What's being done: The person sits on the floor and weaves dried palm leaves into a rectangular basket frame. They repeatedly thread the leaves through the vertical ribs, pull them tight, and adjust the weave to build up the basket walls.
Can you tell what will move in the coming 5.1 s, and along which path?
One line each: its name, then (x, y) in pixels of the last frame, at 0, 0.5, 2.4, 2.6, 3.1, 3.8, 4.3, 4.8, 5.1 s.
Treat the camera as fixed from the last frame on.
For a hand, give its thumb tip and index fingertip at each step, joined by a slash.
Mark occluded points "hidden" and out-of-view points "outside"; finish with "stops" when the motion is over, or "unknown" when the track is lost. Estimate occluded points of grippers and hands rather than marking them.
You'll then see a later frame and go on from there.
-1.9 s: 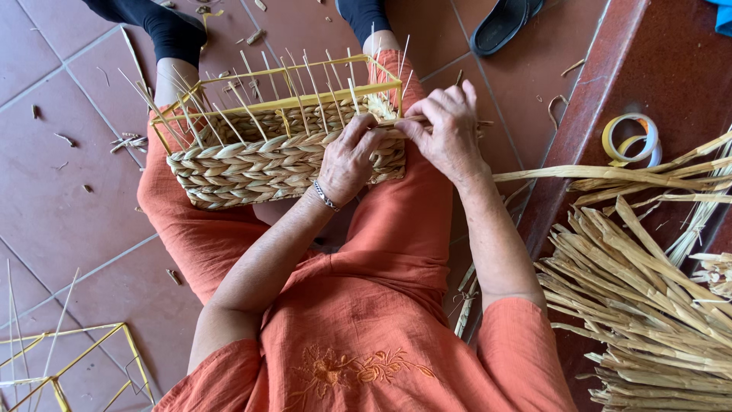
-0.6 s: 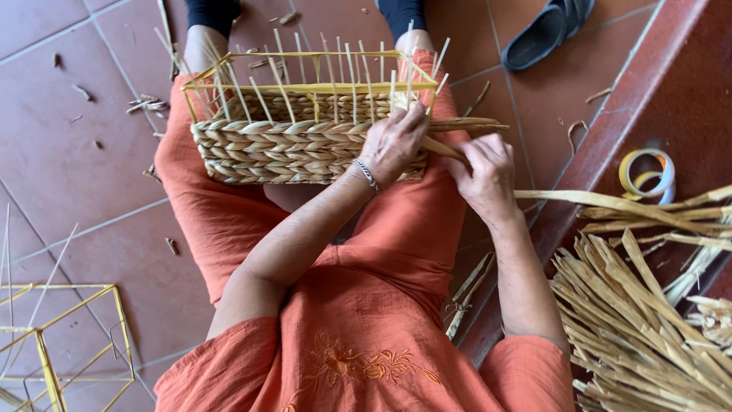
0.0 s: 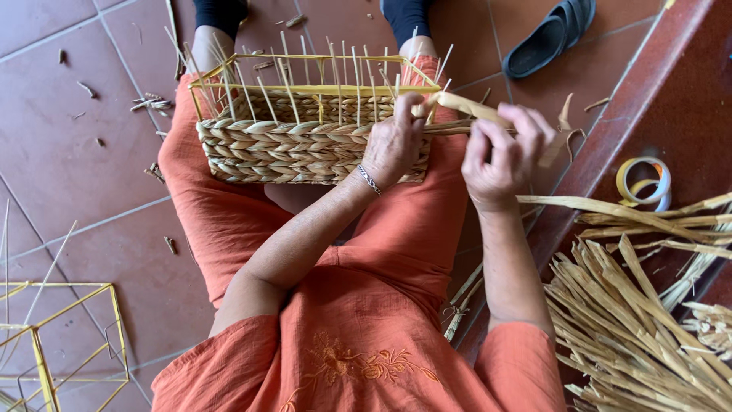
rectangular woven basket with yellow frame: (313, 128) (322, 101) (296, 24) (288, 38) (295, 128) (293, 140) (298, 138) (284, 136) (273, 138)
left hand: (418, 117)/(418, 105) (443, 103)/(431, 75) (377, 10)/(367, 12) (318, 45)/(311, 38) (253, 132)/(252, 133) (211, 137)/(214, 135) (217, 138)/(227, 141) (226, 123)/(241, 132) (217, 121)/(242, 140)
right hand: (486, 115)/(486, 118) (453, 83)/(451, 70) unknown

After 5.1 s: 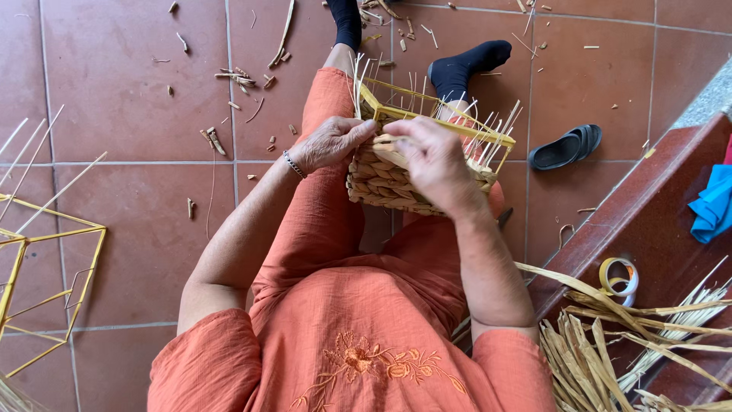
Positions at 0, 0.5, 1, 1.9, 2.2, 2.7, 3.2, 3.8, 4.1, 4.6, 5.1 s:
rectangular woven basket with yellow frame: (423, 154) (426, 151) (427, 153) (427, 156) (418, 168) (386, 169) (393, 177) (395, 172) (389, 174) (386, 174) (439, 203)
large tied bundle of dried leaves: (583, 368) (583, 368) (583, 368) (583, 368) (583, 368) (583, 368) outside outside outside outside outside
left hand: (370, 126)/(372, 147) (380, 158)/(383, 134) (374, 137)/(370, 123) (376, 154)/(372, 149) (370, 143)/(371, 130) (289, 141)/(293, 122) (295, 134)/(300, 130) (297, 142)/(301, 121) (291, 132)/(299, 125) (290, 130)/(298, 123) (363, 203)/(376, 202)
right hand: (395, 146)/(388, 135) (428, 159)/(424, 145) (390, 146)/(390, 137) (393, 153)/(418, 161) (402, 177)/(424, 187) (496, 276)/(499, 282) (519, 362)/(527, 361) (521, 316)/(525, 322) (537, 352)/(534, 356) (498, 334)/(498, 336) (500, 331)/(504, 332)

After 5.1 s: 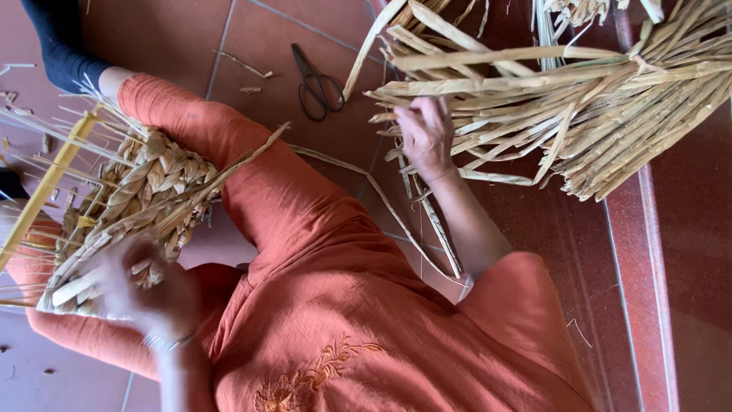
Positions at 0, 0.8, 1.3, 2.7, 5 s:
rectangular woven basket with yellow frame: (114, 206) (114, 206) (114, 206) (114, 206) (80, 170)
large tied bundle of dried leaves: (572, 109) (548, 121) (543, 99) (341, 141) (341, 141)
long dried leaf strand: hidden (430, 160) (302, 179) (4, 137) hidden
left hand: (148, 249)/(146, 239) (352, 182)/(354, 175) (146, 264)/(144, 258) outside (73, 261)/(51, 255)
right hand: (397, 113)/(399, 109) (564, 74)/(591, 90) (601, 24)/(598, 26) outside outside

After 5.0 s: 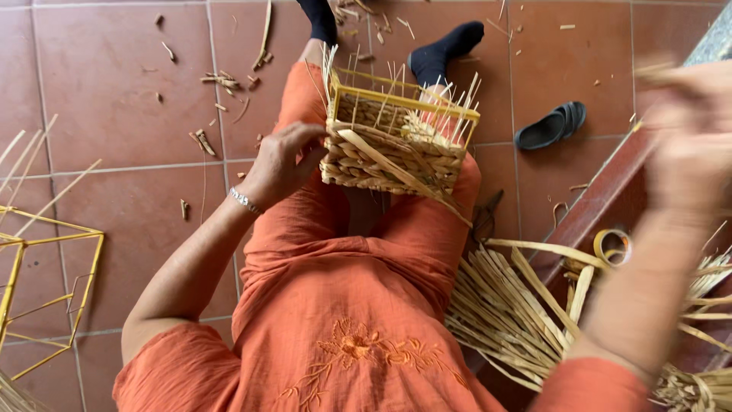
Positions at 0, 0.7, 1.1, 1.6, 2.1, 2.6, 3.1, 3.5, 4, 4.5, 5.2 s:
rectangular woven basket with yellow frame: (395, 137) (394, 121) (394, 126) (394, 128) (394, 125) (391, 124) (393, 128) (392, 122) (396, 126) stops
long dried leaf strand: hidden (440, 160) (444, 155) (455, 164) (424, 92) (423, 74) (425, 86) (446, 125) (457, 142) (438, 163) (459, 168)
left hand: (324, 148)/(326, 135) (340, 141)/(342, 131) (351, 127)/(349, 120) (351, 123)/(362, 105) (367, 120)/(365, 113) (358, 111)/(355, 91) (357, 113)/(352, 96) (368, 134)/(370, 121) (358, 141)/(360, 134) (366, 120)/(372, 96) (368, 137)/(390, 119)
right hand: (590, 97)/(592, 84) (364, 123)/(371, 118) (364, 128)/(361, 122) (378, 162)/(386, 150) (400, 124)/(406, 121) (386, 109)/(389, 111) (378, 102)/(380, 97) (371, 141)/(374, 137) (391, 127)/(410, 128) (406, 146)/(418, 145) (406, 154)/(415, 144)

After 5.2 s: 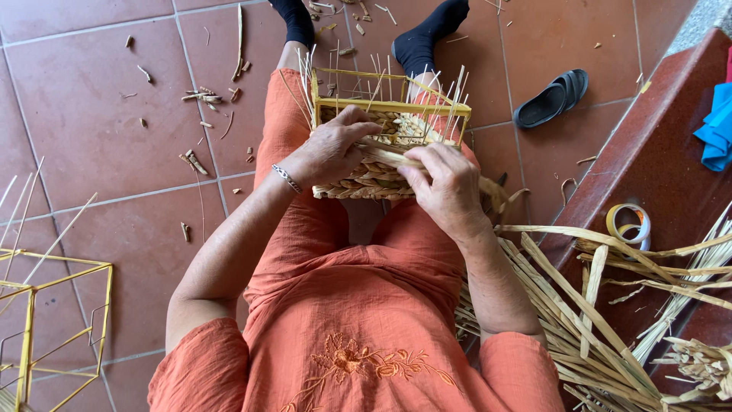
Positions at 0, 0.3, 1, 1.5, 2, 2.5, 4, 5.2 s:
rectangular woven basket with yellow frame: (387, 137) (386, 137) (386, 138) (385, 139) (386, 140) (385, 142) (394, 123) (390, 116)
long dried leaf strand: (457, 174) (457, 121) (444, 108) (471, 126) (471, 192) (447, 167) (463, 159) (466, 131)
left hand: (359, 149)/(379, 128) (376, 145)/(382, 130) (367, 133)/(364, 118) (379, 148)/(378, 140) (371, 142)/(364, 136) (375, 131)/(370, 111) (348, 133)/(367, 116) (389, 130)/(391, 135)
right hand: (400, 166)/(408, 155) (396, 143)/(405, 141) (377, 148)/(383, 142) (396, 144)/(410, 124) (393, 156)/(413, 158) (399, 190)/(425, 169) (393, 154)/(393, 137) (388, 148)/(392, 122)

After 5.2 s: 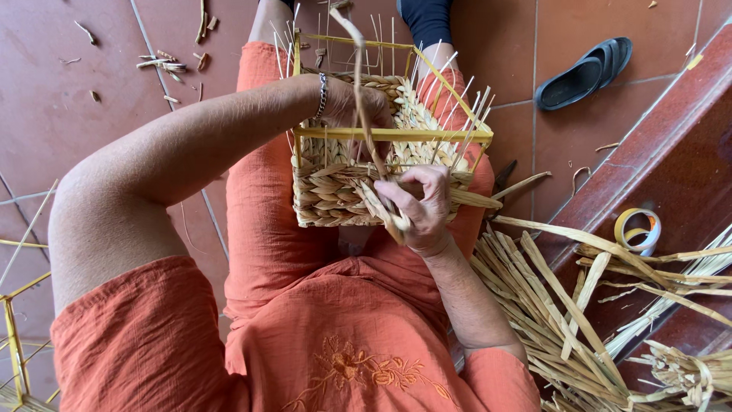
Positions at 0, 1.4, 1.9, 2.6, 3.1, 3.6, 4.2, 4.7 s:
rectangular woven basket with yellow frame: (383, 147) (388, 148) (390, 162) (387, 152) (389, 155) (384, 153) (393, 182) (378, 173)
long dried leaf strand: (469, 198) (475, 199) (478, 215) (480, 208) (498, 209) (517, 199) (530, 240) (525, 250)
left hand: (382, 149)/(384, 149) (368, 122)/(374, 129) (344, 59)/(328, 48) (395, 150)/(390, 151) (413, 153)/(418, 153) (407, 166)/(410, 166) (309, 118)/(306, 95) (329, 164)/(281, 118)
right hand: (378, 202)/(383, 183) (381, 188)/(378, 173) (380, 197)/(376, 186) (383, 193)/(381, 188) (439, 190)/(441, 189) (438, 187)/(445, 160) (437, 204)/(448, 201) (391, 197)/(390, 192)

